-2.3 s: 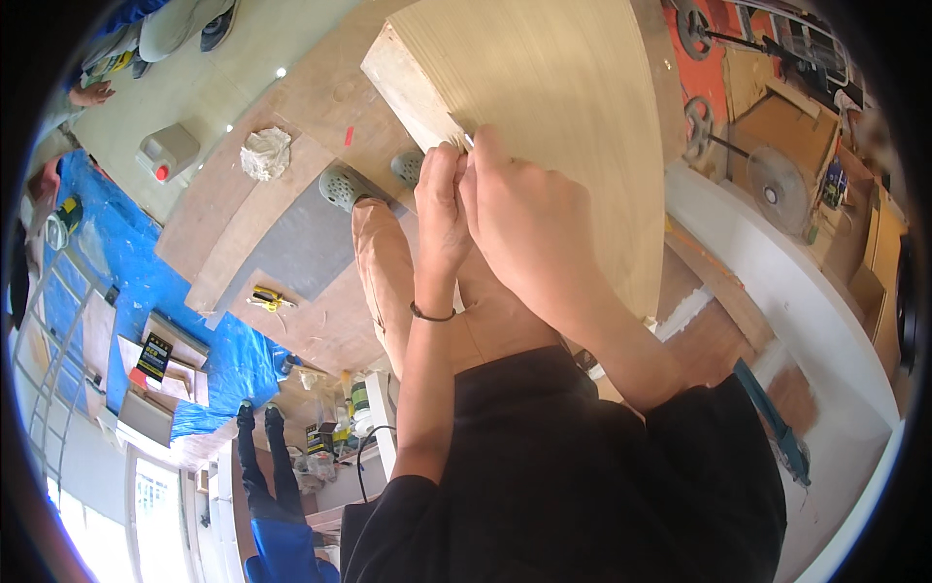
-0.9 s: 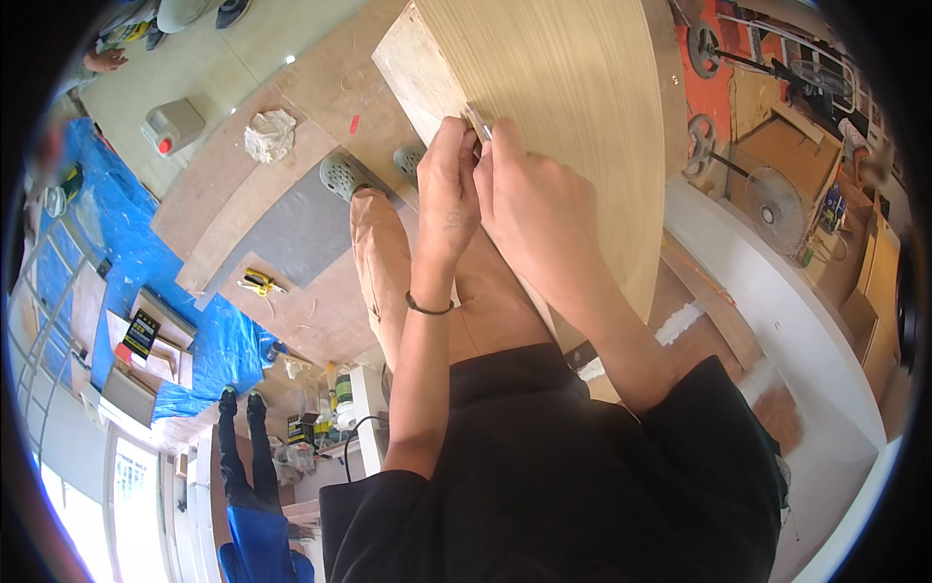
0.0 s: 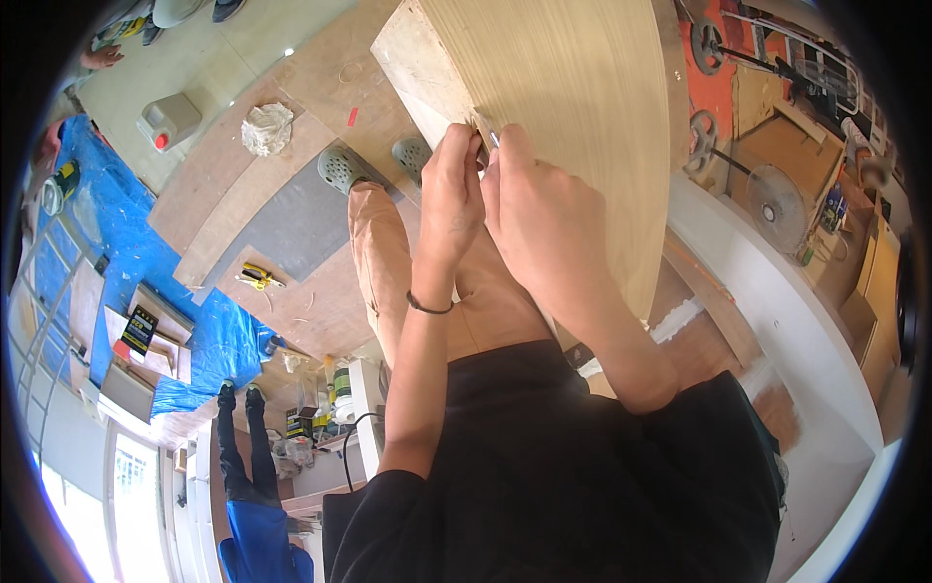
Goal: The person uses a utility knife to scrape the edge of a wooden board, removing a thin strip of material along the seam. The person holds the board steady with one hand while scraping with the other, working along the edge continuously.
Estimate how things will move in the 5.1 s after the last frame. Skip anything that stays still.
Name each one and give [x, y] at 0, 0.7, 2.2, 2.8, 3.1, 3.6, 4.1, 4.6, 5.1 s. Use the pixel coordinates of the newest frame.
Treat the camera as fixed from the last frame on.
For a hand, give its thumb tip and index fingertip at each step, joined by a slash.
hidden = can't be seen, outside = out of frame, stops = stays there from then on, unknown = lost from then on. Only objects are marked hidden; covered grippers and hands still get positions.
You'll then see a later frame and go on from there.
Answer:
utility knife: [494, 138] [490, 132] [480, 128] [551, 158] [531, 153] [533, 148] [522, 148] stops
thin wood veneer strip: [473, 125] [464, 132] [471, 127] [478, 125] [480, 128] [486, 123] [497, 132] stops
left hand: [471, 152]/[472, 148] [461, 139]/[463, 130] [491, 155]/[477, 152] [473, 133]/[465, 112] [481, 138]/[477, 129] [477, 125]/[469, 122] [499, 161]/[493, 143] [511, 161]/[495, 146] [510, 160]/[495, 149]
right hand: [491, 167]/[510, 161] [489, 161]/[509, 162] [484, 155]/[505, 163] [533, 177]/[551, 179] [520, 170]/[540, 176] [518, 162]/[542, 174] [515, 168]/[531, 164] stops

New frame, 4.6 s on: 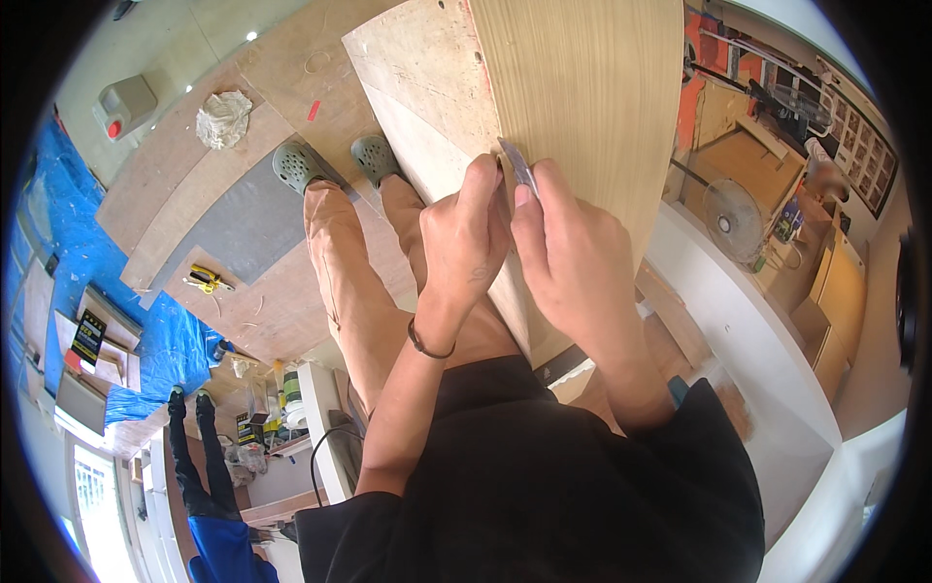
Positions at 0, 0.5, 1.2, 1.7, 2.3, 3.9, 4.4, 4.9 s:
left hand: [504, 184]/[488, 167] [503, 183]/[488, 170] [507, 187]/[489, 171] [506, 189]/[494, 177] [496, 185]/[483, 168] [494, 201]/[485, 181] [493, 195]/[488, 182] [497, 213]/[489, 189]

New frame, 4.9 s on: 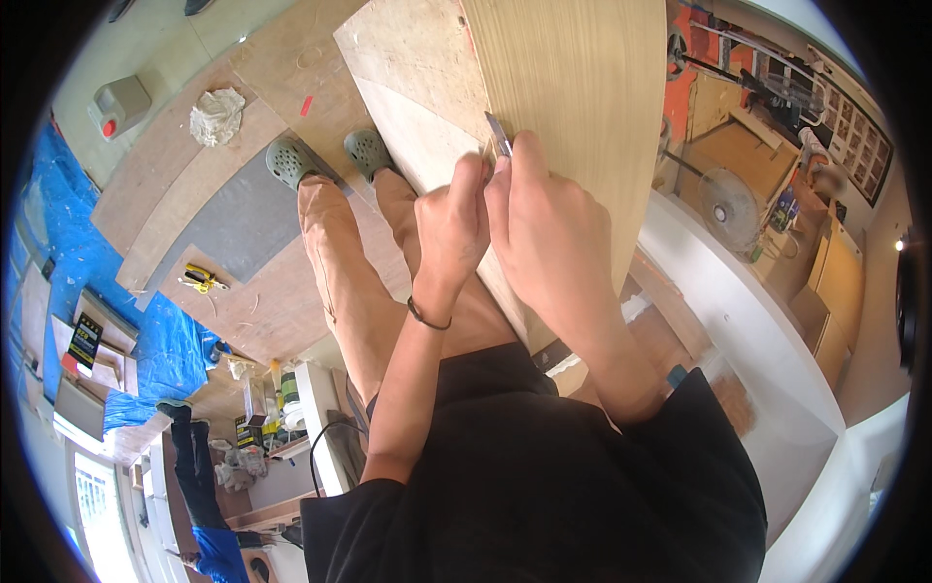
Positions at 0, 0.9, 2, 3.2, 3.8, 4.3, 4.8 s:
utility knife: [504, 144] [512, 162] [515, 158] [519, 171] [511, 158] [553, 205] [514, 166]
left hand: [490, 190]/[481, 165] [485, 182]/[478, 167] [475, 179]/[477, 170] [473, 187]/[477, 180] [471, 193]/[471, 187] [482, 169]/[485, 149] [475, 149]/[472, 137]
right hand: [498, 172]/[515, 173] [506, 190]/[520, 188] [509, 187]/[525, 189] [512, 197]/[531, 200] [507, 191]/[523, 192] [536, 219]/[545, 223] [503, 188]/[520, 188]

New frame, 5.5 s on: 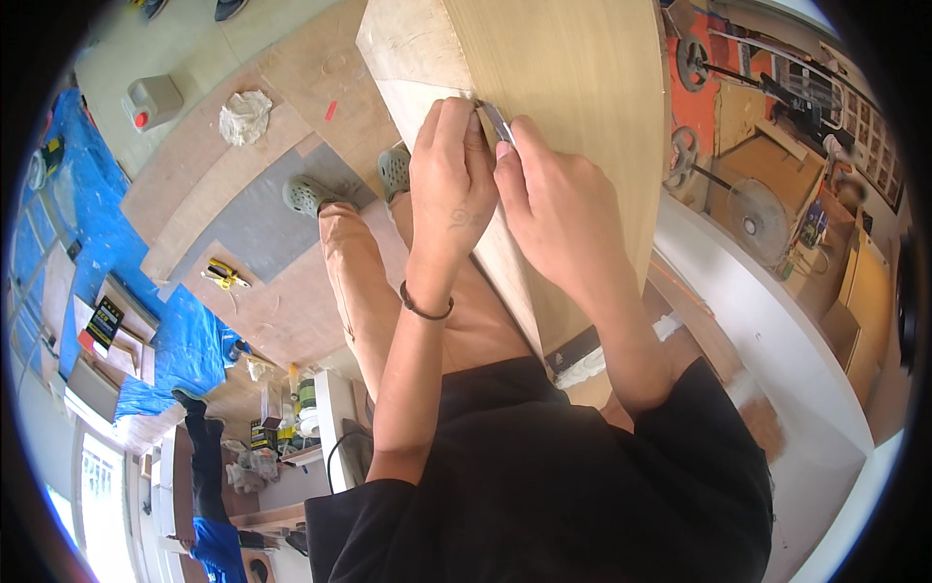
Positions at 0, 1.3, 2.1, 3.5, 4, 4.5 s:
utility knife: [504, 131] [500, 127] [495, 138] [505, 143] [512, 154] [529, 179]
thin wood veneer strip: [476, 105] [486, 129] [475, 124] [486, 134] [491, 140] [483, 141]
left hand: [469, 123]/[472, 121] [484, 156]/[484, 138] [490, 153]/[473, 131] [483, 161]/[484, 145] [483, 168]/[481, 154] [468, 162]/[471, 139]
right hand: [498, 157]/[519, 163] [500, 152]/[518, 152] [490, 169]/[509, 169] [501, 175]/[520, 172] [508, 181]/[524, 177] [513, 193]/[533, 190]

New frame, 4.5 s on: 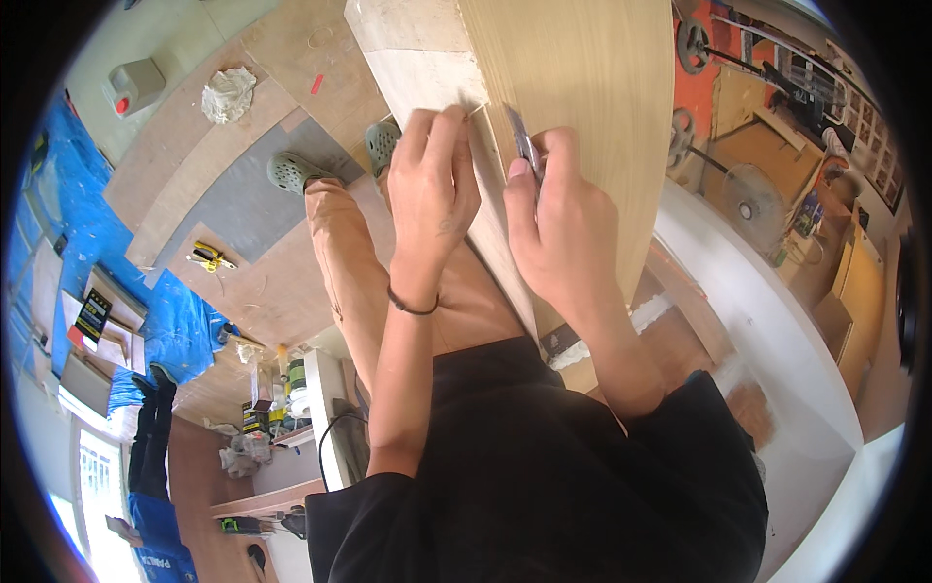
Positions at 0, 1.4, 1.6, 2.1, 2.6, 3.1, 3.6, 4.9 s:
utility knife: [527, 150] hidden [495, 124] [486, 126] [483, 118] [484, 103] [486, 130] [532, 160]
left hand: [460, 132]/[463, 107] [465, 121]/[467, 115] [464, 121]/[467, 115] [453, 126]/[458, 120] [474, 131]/[460, 133] [483, 140]/[467, 141] [478, 147]/[460, 144] [457, 124]/[457, 106]

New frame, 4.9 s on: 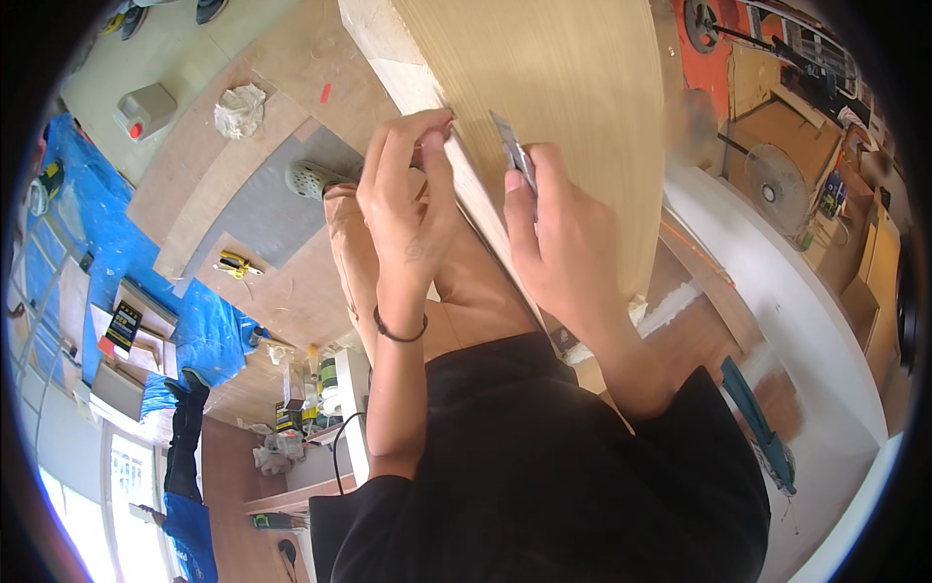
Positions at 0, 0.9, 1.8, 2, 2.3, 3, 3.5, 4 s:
utility knife: [520, 160] [530, 160] [491, 134] [489, 139] stops
thin wood veneer strip: [450, 122] [388, 227] [458, 117] stops
left hand: [443, 132]/[442, 114] [428, 104]/[421, 101] [454, 134]/[453, 129] [453, 136]/[456, 129] stops
right hand: [510, 182]/[523, 173] [516, 168]/[523, 154] [491, 158]/[507, 158] [490, 164]/[505, 162] [489, 167]/[506, 164] [484, 175]/[502, 160] stops

